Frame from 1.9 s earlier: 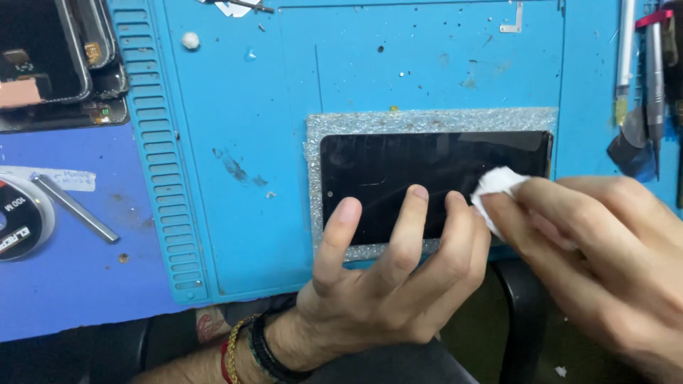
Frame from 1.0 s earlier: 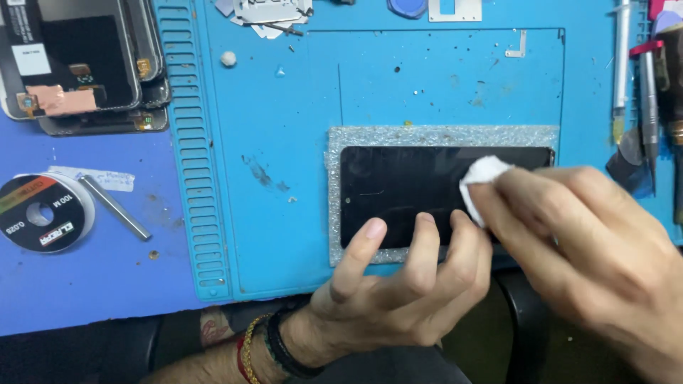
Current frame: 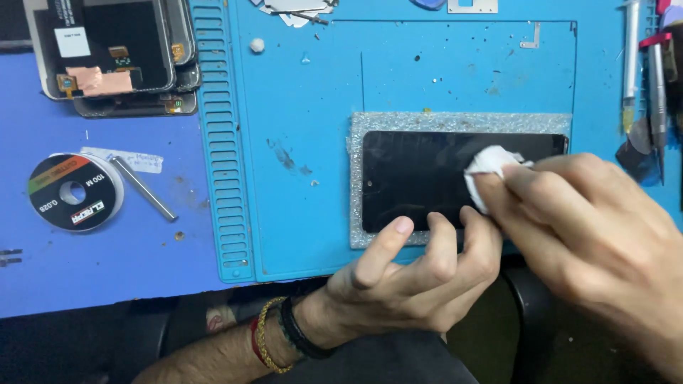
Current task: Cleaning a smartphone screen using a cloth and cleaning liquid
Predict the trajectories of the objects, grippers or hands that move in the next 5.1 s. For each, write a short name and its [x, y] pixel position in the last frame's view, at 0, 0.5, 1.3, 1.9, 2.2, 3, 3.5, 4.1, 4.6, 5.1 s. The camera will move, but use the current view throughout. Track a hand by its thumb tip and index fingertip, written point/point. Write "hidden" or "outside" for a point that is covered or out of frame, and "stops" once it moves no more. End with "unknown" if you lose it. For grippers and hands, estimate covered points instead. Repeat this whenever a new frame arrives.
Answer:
crumpled white wipe: [490, 171] [485, 177] [456, 163] [427, 171] [493, 167] [389, 150] [386, 162] outside outside outside
left hand: [484, 258]/[480, 224] [476, 261]/[471, 231] [456, 256]/[468, 222] [461, 270]/[465, 228] [468, 270]/[469, 229] [458, 267]/[469, 229] [463, 268]/[475, 228] [549, 301]/[506, 247] [549, 271]/[550, 249] [525, 264]/[542, 256]
right hand: [497, 206]/[487, 169] [509, 228]/[479, 173] [482, 199]/[455, 158] [468, 223]/[440, 168] [533, 195]/[491, 157] [413, 210]/[391, 164] [420, 211]/[388, 168] outside outside outside

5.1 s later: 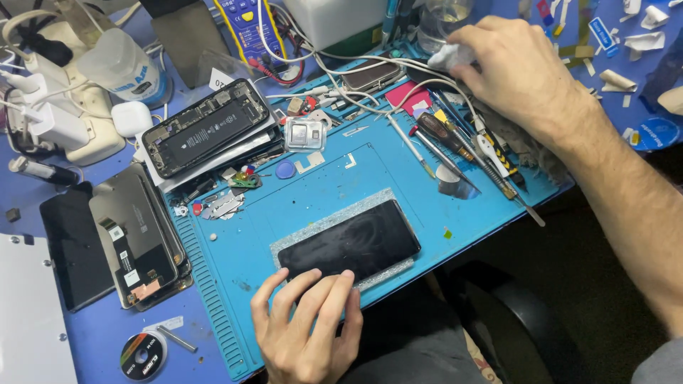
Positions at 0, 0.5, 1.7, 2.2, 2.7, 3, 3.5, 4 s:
dirty grey-brown rag: [523, 141] [533, 104] [528, 146] [528, 145] [526, 144] [524, 130] [514, 114] [514, 114]
white cleaning cloth with zigzag edges: hidden hidden hidden hidden hidden [480, 82] [494, 155] [478, 242]
left hand: [351, 283]/[351, 276] [376, 304]/[382, 301] [391, 330]/[389, 320] [387, 342]/[375, 328] [393, 334]/[379, 322] [389, 334]/[378, 319] [402, 298]/[373, 238] [483, 269]/[479, 225]
right hand: [453, 67]/[455, 37] [559, 58]/[572, 57] [483, 83]/[480, 82] [502, 77]/[499, 71] [501, 89]/[491, 88] [508, 67]/[492, 63] [538, 139]/[520, 128] [500, 239]/[507, 248]

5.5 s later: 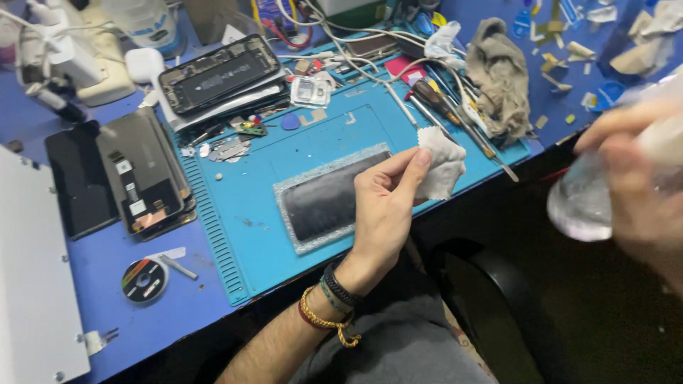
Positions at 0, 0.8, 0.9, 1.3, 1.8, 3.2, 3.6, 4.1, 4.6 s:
white cleaning cloth with zigzag edges: [441, 163] [547, 195] [549, 195] [518, 169] [458, 257] [448, 178] [350, 186] [345, 185] [349, 181]
clear spray bottle: [603, 187] [568, 292] [564, 288] [563, 231] hidden hidden hidden hidden hidden
left hand: [428, 156]/[444, 156] [539, 186]/[551, 184] [539, 185]/[551, 185] [504, 165]/[518, 161] [462, 232]/[465, 238] [341, 240]/[326, 225] [358, 228]/[321, 197] [320, 207]/[322, 199] [323, 214]/[320, 206]
right hand: [601, 185]/[576, 187] [593, 276]/[553, 250] [595, 270]/[548, 261] [624, 206]/[557, 200] outside [448, 176]/[457, 161] [360, 199]/[352, 198] [366, 196]/[343, 191] [372, 191]/[345, 182]

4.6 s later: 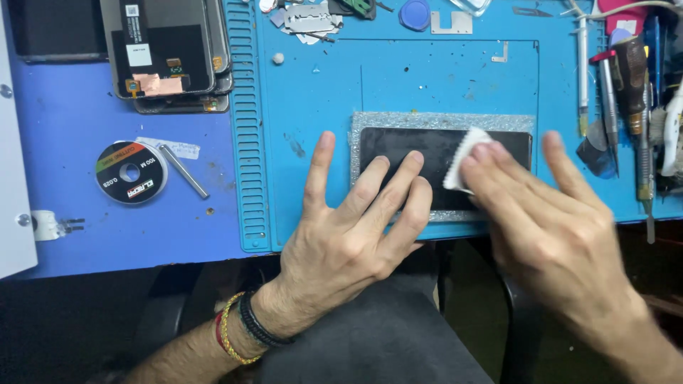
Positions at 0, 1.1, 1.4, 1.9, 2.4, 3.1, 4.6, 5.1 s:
white cleaning cloth with zigzag edges: [467, 160] [458, 177] [479, 164] [467, 159] [458, 154] [464, 147] [420, 147] [389, 133]
left hand: [424, 207]/[419, 187] [428, 253]/[412, 195] [438, 245]/[411, 197] [416, 255]/[401, 206] [408, 255]/[393, 223] [418, 252]/[395, 216] [405, 243]/[395, 209] [406, 257]/[390, 208]
right hand: [493, 190]/[465, 161] [476, 213]/[450, 180] [517, 196]/[474, 164] [506, 193]/[463, 161] [491, 189]/[455, 156] [497, 192]/[453, 152] [445, 180]/[411, 152] [405, 178]/[381, 141]

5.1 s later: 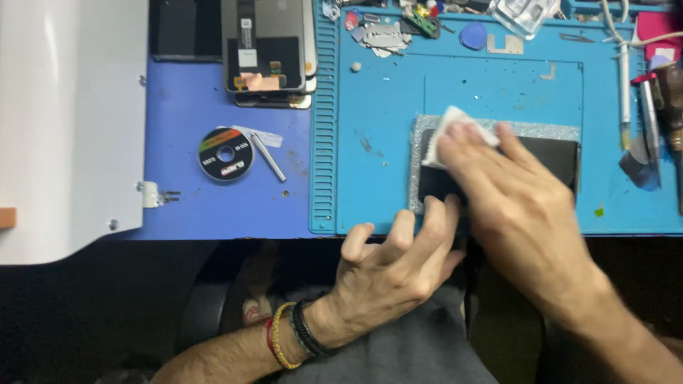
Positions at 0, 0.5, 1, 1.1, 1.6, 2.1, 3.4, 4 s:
white cleaning cloth with zigzag edges: [451, 134] [433, 142] [425, 161] [455, 149] [454, 133] [438, 133] [465, 161] [458, 154]
left hand: [463, 245]/[448, 201] [461, 245]/[442, 215] [459, 239]/[441, 230] [463, 248]/[453, 205] [463, 246]/[452, 202] [464, 249]/[450, 209] [460, 237]/[457, 203] [471, 240]/[458, 201]
right hand: [463, 175]/[444, 141] [447, 184]/[424, 150] [440, 207]/[417, 165] [477, 189]/[445, 159] [467, 183]/[443, 148] [446, 183]/[424, 149] [503, 187]/[468, 152] [480, 187]/[461, 153]

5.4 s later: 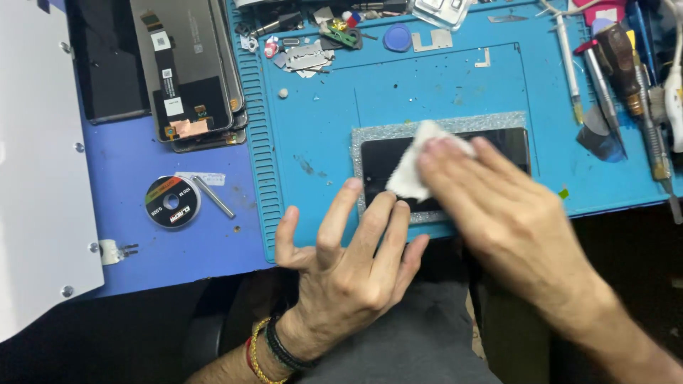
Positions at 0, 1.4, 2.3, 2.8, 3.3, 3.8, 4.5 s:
white cleaning cloth with zigzag edges: [422, 160] [398, 181] [513, 272] [543, 283] [534, 312] [550, 310] [563, 277]
left hand: [425, 232]/[401, 212] [427, 234]/[417, 217] [486, 246]/[489, 236] [551, 340]/[549, 261] [555, 332]/[532, 316] [516, 319]/[557, 311] [586, 290]/[575, 280]
right hand: [452, 187]/[421, 158] [434, 211]/[423, 186] [546, 254]/[534, 245] [571, 274]/[575, 235] [578, 347]/[556, 221] [562, 270]/[555, 263] outside

